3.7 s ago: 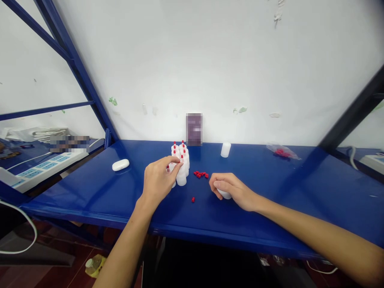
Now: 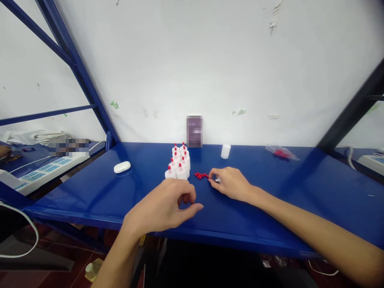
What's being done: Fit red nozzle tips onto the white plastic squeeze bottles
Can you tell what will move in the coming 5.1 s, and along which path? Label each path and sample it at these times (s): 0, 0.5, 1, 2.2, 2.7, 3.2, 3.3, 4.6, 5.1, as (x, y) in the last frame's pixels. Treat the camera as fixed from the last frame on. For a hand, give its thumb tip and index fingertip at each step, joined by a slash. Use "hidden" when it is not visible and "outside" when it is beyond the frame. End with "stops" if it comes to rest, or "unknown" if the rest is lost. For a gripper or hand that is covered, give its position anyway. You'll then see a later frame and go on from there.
white nozzle cap: hidden hidden (225, 195) (171, 191) stops
white nozzle cap: (218, 181) (230, 193) (228, 197) hidden hidden hidden hidden hidden hidden
red nozzle tip: (208, 176) (212, 182) (219, 190) (167, 186) stops
left hand: (201, 205)/(190, 208) (212, 185)/(211, 184) (223, 192)/(223, 192) (170, 189)/(168, 192) (169, 185)/(168, 187) (166, 183)/(161, 189) (165, 183)/(160, 189) unknown
right hand: (211, 180)/(210, 179) (212, 180)/(212, 185) (219, 182)/(221, 201) (211, 190)/(215, 202) (214, 180)/(220, 190) (198, 143)/(205, 142) (195, 140)/(203, 140) (209, 179)/(210, 179) (213, 177)/(215, 178)

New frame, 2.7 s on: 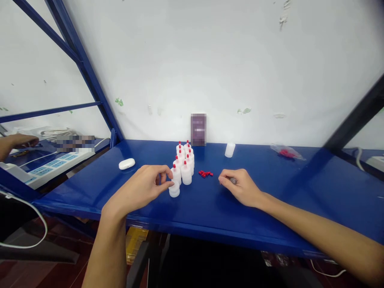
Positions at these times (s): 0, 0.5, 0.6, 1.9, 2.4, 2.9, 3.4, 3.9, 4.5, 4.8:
red nozzle tip: hidden hidden hidden (211, 175) (217, 174) (222, 176) (230, 189) hidden hidden hidden
left hand: (175, 182)/(173, 184) (172, 180)/(166, 186) (171, 180)/(166, 186) unknown
right hand: (219, 178)/(225, 189) (202, 141)/(209, 140) (199, 138)/(207, 138) (214, 177)/(214, 178) (218, 175)/(219, 176) (224, 172)/(221, 179) (236, 190)/(230, 189) (227, 194)/(220, 190) (230, 194)/(226, 190) (227, 195)/(222, 191)

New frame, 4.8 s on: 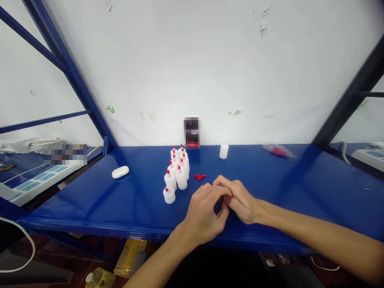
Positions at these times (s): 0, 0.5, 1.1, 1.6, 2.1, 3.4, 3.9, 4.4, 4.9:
white nozzle cap: hidden hidden hidden hidden hidden hidden hidden (230, 179) (227, 186)
left hand: (224, 201)/(231, 198) (162, 188)/(163, 187) (166, 187)/(167, 189) (162, 188)/(166, 189) (163, 188)/(167, 188) unknown
right hand: (222, 199)/(217, 195) (213, 189)/(216, 194) (215, 186)/(213, 189) (214, 187)/(214, 191) (215, 189)/(214, 192) (209, 174)/(209, 175) (213, 167)/(222, 178) (220, 168)/(229, 174) (216, 167)/(224, 177)

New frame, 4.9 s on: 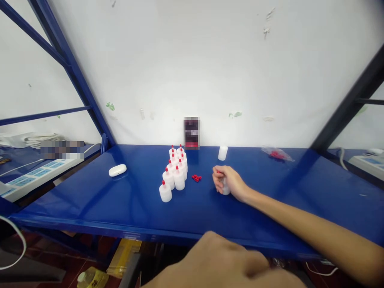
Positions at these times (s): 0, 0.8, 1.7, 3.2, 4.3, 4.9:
white nozzle cap: (167, 198) (167, 198) (167, 198) (167, 198) (167, 198) (168, 188)
white nozzle cap: (166, 194) (166, 194) (166, 194) (166, 194) (166, 194) (167, 185)
white nozzle cap: (225, 187) (216, 192) (212, 192) (215, 209) (166, 181) (166, 179)
red nozzle tip: hidden (212, 180) (208, 186) (206, 204) (164, 175) (164, 173)
left hand: outside (217, 214)/(219, 196) (217, 215)/(216, 195) (206, 210)/(210, 208) (168, 177)/(163, 179) (177, 185)/(167, 164)
right hand: (214, 167)/(222, 177) (210, 174)/(216, 186) (208, 183)/(206, 193) (209, 206)/(197, 197) (225, 138)/(221, 137) (218, 140)/(214, 139)

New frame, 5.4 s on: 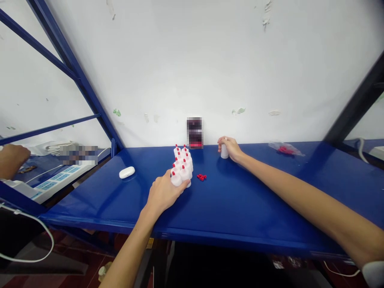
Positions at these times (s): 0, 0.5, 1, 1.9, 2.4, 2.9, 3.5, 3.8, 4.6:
stack of white nozzle caps: (225, 151) (224, 167) (225, 176) (225, 190) (225, 190) (225, 191) (222, 186) (221, 181) (218, 188)
white nozzle cap: hidden hidden hidden hidden hidden (211, 189) (189, 192) stops
red nozzle tip: hidden hidden hidden (213, 181) (215, 197) (202, 185) (186, 187) stops
left hand: (187, 180)/(177, 177) (174, 179)/(166, 164) (202, 182)/(202, 177) (214, 184)/(211, 181) (220, 197)/(222, 199) (205, 187)/(203, 187) (185, 189)/(190, 182) (198, 207)/(202, 205) (202, 192)/(199, 186)
right hand: (220, 143)/(219, 143) (216, 158)/(219, 161) (217, 168)/(220, 172) (213, 184)/(213, 188) (212, 199)/(220, 206) (217, 181)/(213, 191) (213, 177)/(214, 186) (214, 181)/(208, 175) (212, 190)/(205, 183)

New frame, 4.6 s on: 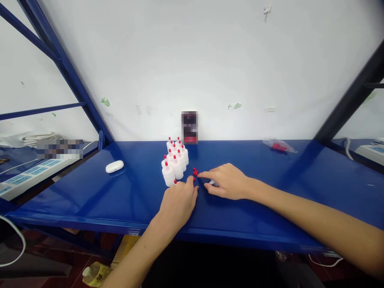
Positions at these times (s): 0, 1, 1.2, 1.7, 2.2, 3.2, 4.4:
red nozzle tip: hidden hidden (202, 189) hidden hidden (175, 176) (176, 175)
left hand: (195, 187)/(192, 182) (196, 186)/(198, 187) (201, 192)/(203, 192) (204, 195)/(212, 193) (212, 199)/(220, 198) (180, 173)/(180, 170) (221, 211)/(191, 217)
right hand: (206, 185)/(199, 178) (203, 185)/(211, 186) (205, 191)/(212, 187) (204, 195)/(214, 193) (204, 200)/(210, 197) (208, 182)/(206, 186) (207, 180)/(200, 176)

